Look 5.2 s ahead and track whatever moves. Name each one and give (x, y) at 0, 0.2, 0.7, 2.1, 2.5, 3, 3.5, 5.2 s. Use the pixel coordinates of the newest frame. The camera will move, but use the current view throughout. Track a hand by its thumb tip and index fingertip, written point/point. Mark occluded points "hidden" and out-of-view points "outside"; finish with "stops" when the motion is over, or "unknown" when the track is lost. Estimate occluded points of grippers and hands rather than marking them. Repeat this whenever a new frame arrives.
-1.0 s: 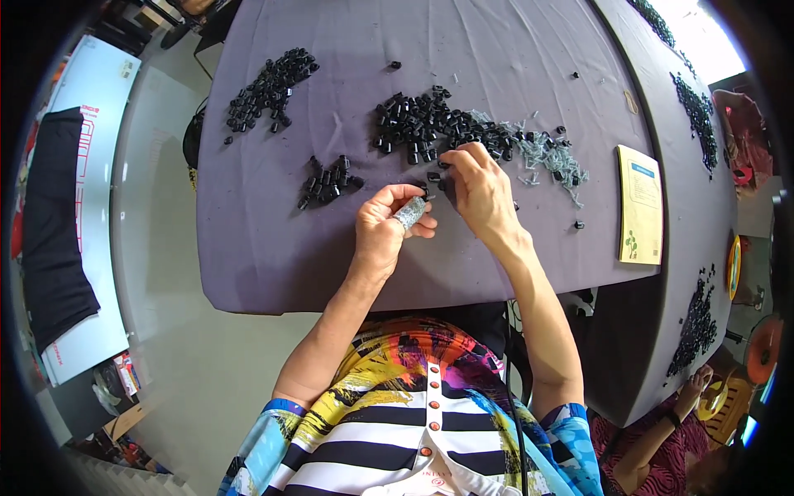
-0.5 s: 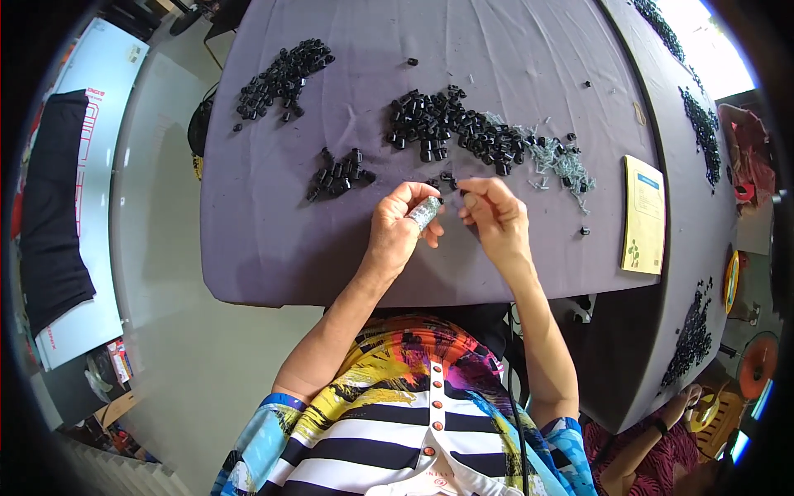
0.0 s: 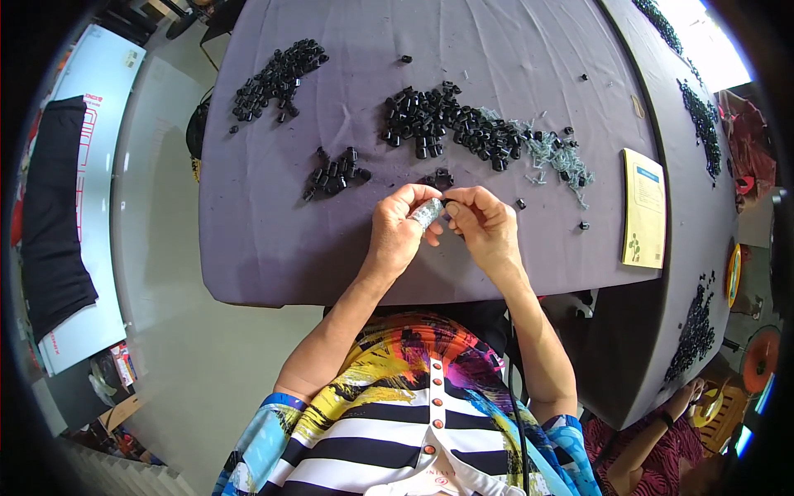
left hand: (432, 205)/(441, 198) (431, 206)/(442, 199) (431, 214)/(444, 199) (429, 222)/(436, 223) (427, 216)/(429, 212) (340, 178)/(335, 181) (395, 189)/(396, 185) (451, 207)/(462, 199)
right hand: (451, 206)/(445, 196) (449, 208)/(446, 200) (453, 214)/(446, 197) (446, 225)/(444, 218) (450, 226)/(452, 221) (536, 187)/(535, 183) (535, 178)/(536, 175) (471, 207)/(471, 194)

